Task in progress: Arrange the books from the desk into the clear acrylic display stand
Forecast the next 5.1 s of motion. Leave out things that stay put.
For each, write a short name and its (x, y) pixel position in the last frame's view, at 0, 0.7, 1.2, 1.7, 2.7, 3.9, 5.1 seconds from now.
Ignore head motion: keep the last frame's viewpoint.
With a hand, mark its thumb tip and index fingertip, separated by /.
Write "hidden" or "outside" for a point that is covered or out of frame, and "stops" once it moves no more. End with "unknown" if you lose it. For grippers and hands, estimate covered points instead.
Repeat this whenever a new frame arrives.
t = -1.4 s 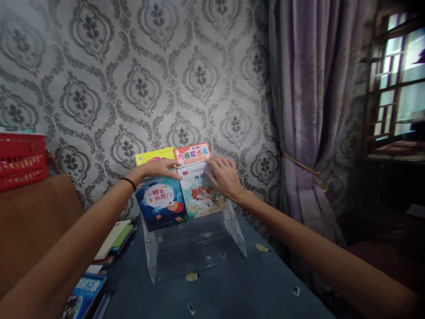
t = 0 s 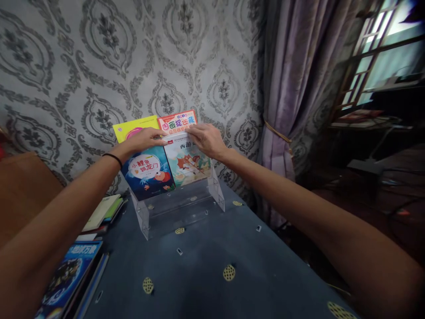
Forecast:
left hand: (167, 143)/(169, 141) (183, 142)/(191, 131) (189, 140)/(194, 131) (188, 137)/(193, 134) (185, 137)/(176, 132) (163, 111)/(167, 123) (137, 127)/(135, 126)
right hand: (188, 135)/(184, 133) (214, 139)/(211, 131) (208, 119)/(198, 132) (205, 121)/(196, 129) (202, 119)/(199, 131) (203, 122)/(198, 131) (174, 121)/(175, 120)

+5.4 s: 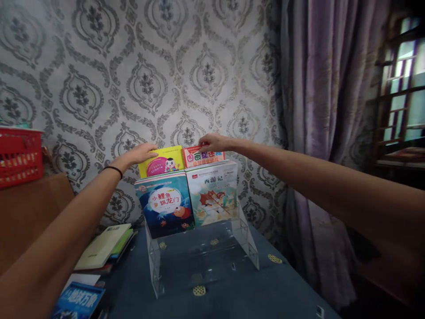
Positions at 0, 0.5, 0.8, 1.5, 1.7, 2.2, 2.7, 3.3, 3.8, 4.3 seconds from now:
left hand: (159, 155)/(156, 157) (158, 158)/(153, 161) (157, 159)/(152, 163) (157, 161)/(156, 160) (159, 164)/(156, 159) (152, 153)/(151, 153) (148, 169)/(151, 171) (148, 169)/(153, 170) stops
right hand: (201, 151)/(201, 152) (204, 153)/(204, 154) (204, 153)/(203, 154) (206, 152)/(202, 150) (205, 154)/(201, 152) (198, 154)/(195, 147) (182, 151)/(185, 156) (185, 155)/(189, 159) (185, 155)/(186, 157) (194, 152)/(190, 140)

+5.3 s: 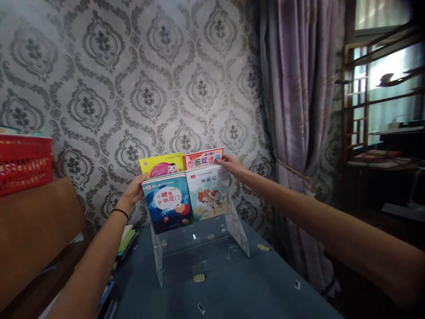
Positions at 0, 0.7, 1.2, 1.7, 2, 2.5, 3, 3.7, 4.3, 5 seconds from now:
blue book with Earth cover: (91, 303) (91, 303) (91, 303) (91, 303) (91, 303) outside outside outside outside outside
cream paperback book: (126, 233) (126, 233) (126, 233) (126, 233) (126, 233) (126, 233) (126, 233) (126, 233) (102, 243) (91, 237)
left hand: (151, 173)/(155, 170) (157, 195)/(161, 184) (154, 195)/(158, 189) (154, 196)/(159, 189) (138, 200)/(145, 190) (80, 291)/(80, 286) outside/(68, 300) (66, 303)/(56, 307) (111, 263)/(107, 254) (82, 230)/(81, 233)
right hand: (216, 160)/(215, 161) (180, 160)/(181, 148) (183, 160)/(184, 159) (184, 161)/(186, 162) (182, 161)/(187, 158) (175, 211)/(166, 205) outside outside outside outside

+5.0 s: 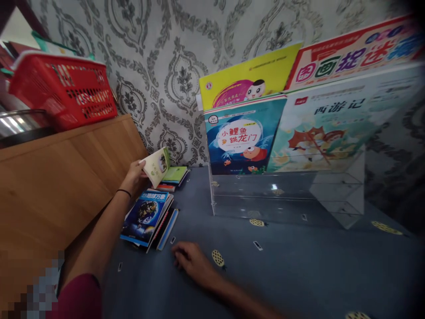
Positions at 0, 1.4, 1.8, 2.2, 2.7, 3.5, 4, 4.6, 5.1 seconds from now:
cream paperback book: (156, 167) (202, 257) (188, 260) (227, 273) (235, 217) (232, 134) (234, 147) (236, 148) (232, 144)
left hand: (148, 160)/(148, 163) (175, 263)/(178, 249) (175, 212)/(173, 218) (230, 212)/(227, 204) (214, 220)/(213, 218) (212, 144)/(209, 148) (215, 154)/(213, 157) (217, 154)/(212, 160) (213, 153)/(209, 158)
right hand: (177, 255)/(170, 257) (229, 242)/(218, 234) (259, 260)/(242, 247) (242, 265)/(223, 242) (260, 212)/(245, 199) (264, 124)/(264, 129) (259, 137)/(266, 141) stops

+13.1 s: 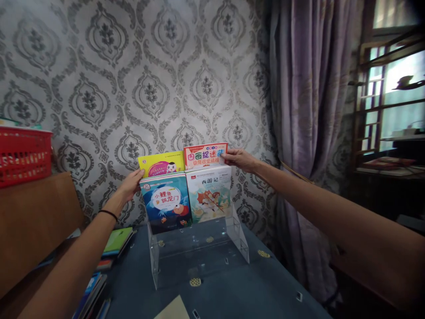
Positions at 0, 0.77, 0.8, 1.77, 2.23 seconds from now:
yellow picture book: (162, 167) (141, 166) (141, 166) (161, 156) (162, 157)
red-bordered picture book: (206, 157) (166, 164) (166, 164) (163, 168) (163, 167)
right hand: (220, 156)/(221, 158) (179, 162)/(186, 165) (179, 162)/(185, 165) (175, 169)/(182, 171) (179, 169)/(189, 167)

